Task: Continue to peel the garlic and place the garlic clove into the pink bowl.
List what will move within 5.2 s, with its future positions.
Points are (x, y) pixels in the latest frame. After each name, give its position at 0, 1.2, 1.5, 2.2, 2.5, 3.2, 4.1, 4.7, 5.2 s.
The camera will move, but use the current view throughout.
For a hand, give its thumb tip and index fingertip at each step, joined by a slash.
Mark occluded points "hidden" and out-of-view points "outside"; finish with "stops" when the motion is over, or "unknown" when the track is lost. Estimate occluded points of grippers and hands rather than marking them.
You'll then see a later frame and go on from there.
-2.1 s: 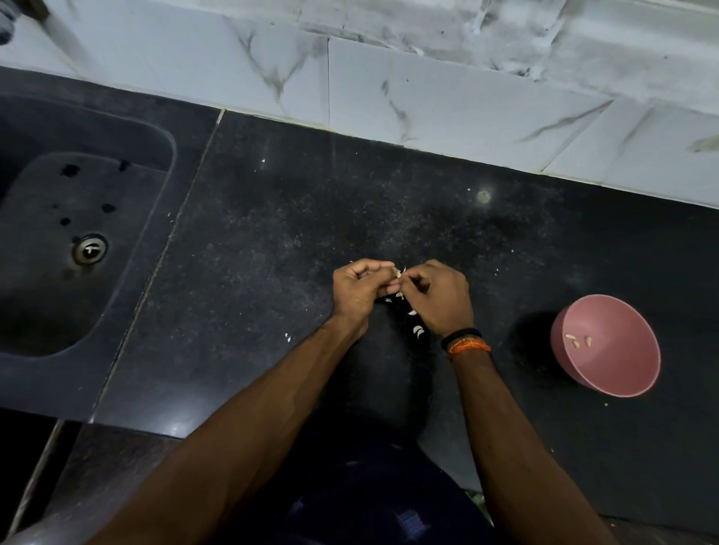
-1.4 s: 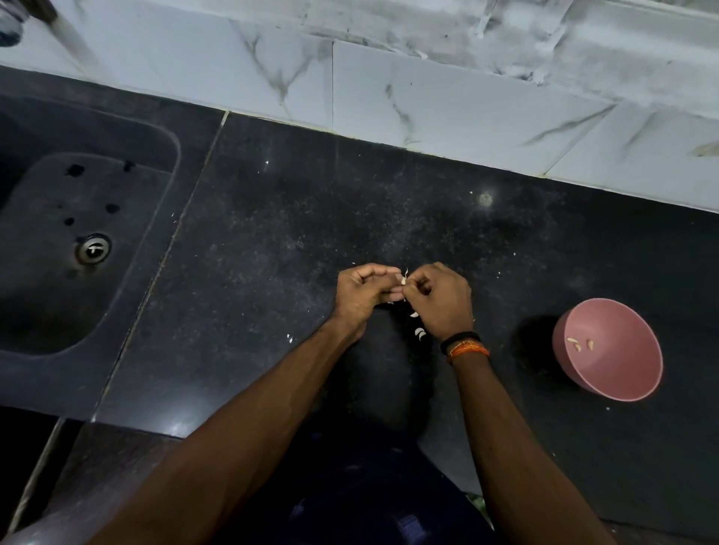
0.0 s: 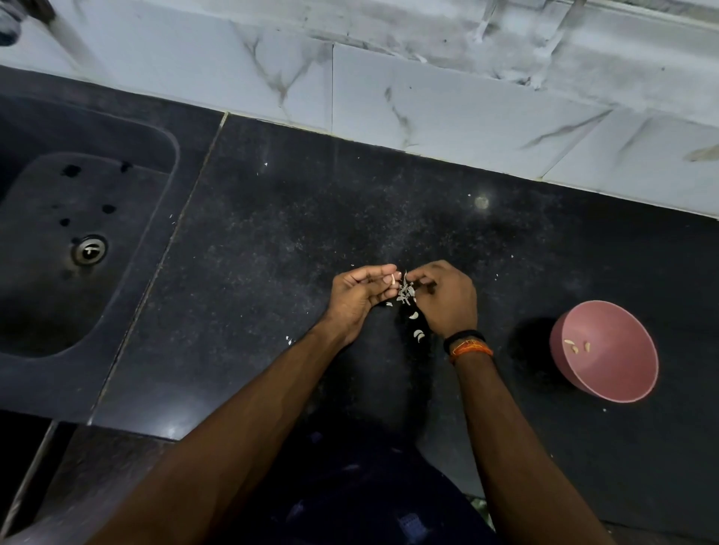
small garlic clove: (393, 279) (439, 287) (472, 285) hidden hidden (573, 356) stops
small garlic clove: (413, 316) (413, 316) (413, 316) (413, 316) (413, 316) (413, 316) (421, 291) (422, 286) (422, 283)
left hand: (390, 283)/(394, 271) (414, 285)/(410, 270) (444, 277)/(449, 270) (536, 315)/(560, 312) (536, 309)/(557, 308) (443, 266)/(444, 267) (405, 286)/(414, 279) stops
right hand: (417, 283)/(410, 279) (445, 283)/(442, 283) (478, 288)/(474, 283) (600, 347)/(585, 351) (596, 348)/(581, 347) (455, 291)/(448, 291) (415, 299)/(414, 297) (414, 293)/(412, 283) (416, 283)/(414, 284)

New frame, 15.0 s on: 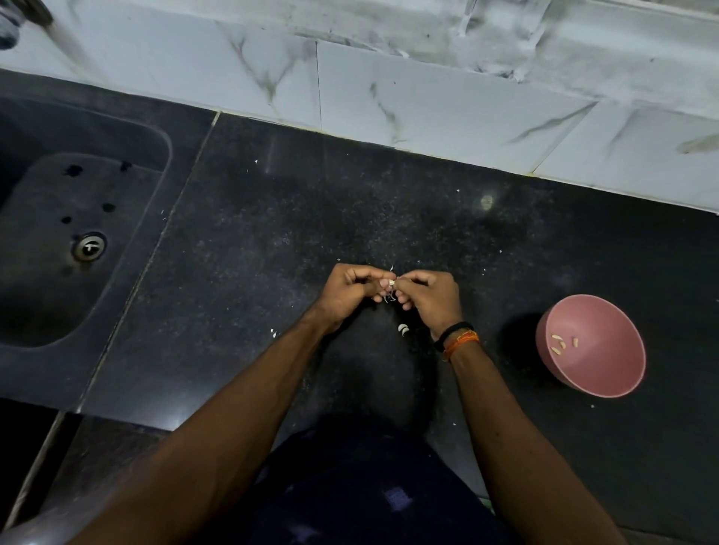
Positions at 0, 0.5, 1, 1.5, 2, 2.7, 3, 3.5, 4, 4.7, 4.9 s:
small garlic clove: (391, 283) (387, 276) (388, 275) (380, 271) (383, 274) (384, 277) (384, 280) (384, 282) (384, 278) (381, 271) (380, 270)
right hand: (397, 285)/(394, 287) (394, 282)/(388, 283) (394, 281)/(388, 283) (399, 284)/(393, 285) (394, 274)/(393, 279) (393, 275)/(388, 279) (395, 278)/(390, 282) (395, 281)/(390, 286) (393, 279)/(390, 284) (399, 277)/(391, 272) (386, 274)/(383, 273)

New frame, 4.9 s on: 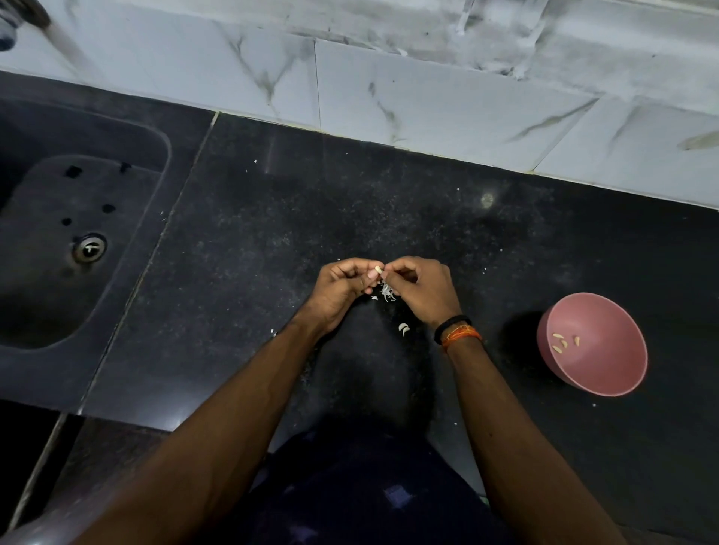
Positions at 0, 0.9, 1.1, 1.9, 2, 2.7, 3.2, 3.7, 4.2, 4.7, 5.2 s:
right hand: (386, 273)/(383, 273) (387, 280)/(387, 282) (388, 281)/(389, 284) (389, 278)/(384, 279) (392, 277)/(386, 279) (395, 275)/(388, 272) (404, 274)/(390, 268) (382, 274)/(380, 272) (384, 273)/(382, 274) (384, 277)/(384, 282) (392, 275)/(393, 281)

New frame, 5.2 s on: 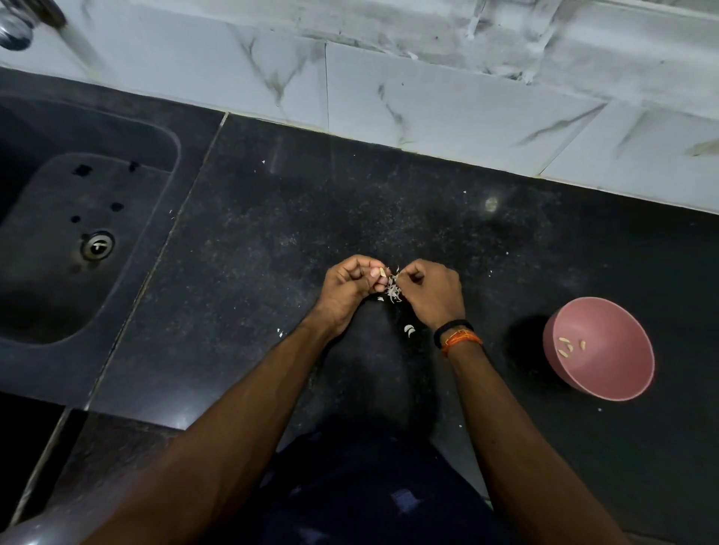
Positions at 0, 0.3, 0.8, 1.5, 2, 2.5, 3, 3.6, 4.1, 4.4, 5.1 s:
left hand: (378, 276)/(383, 271) (378, 275)/(381, 266) (379, 277)/(384, 267) (380, 280)/(387, 269) (381, 281)/(387, 272) (384, 281)/(389, 273) (382, 279)/(385, 270) (389, 286)/(393, 274) (384, 282)/(387, 270) stops

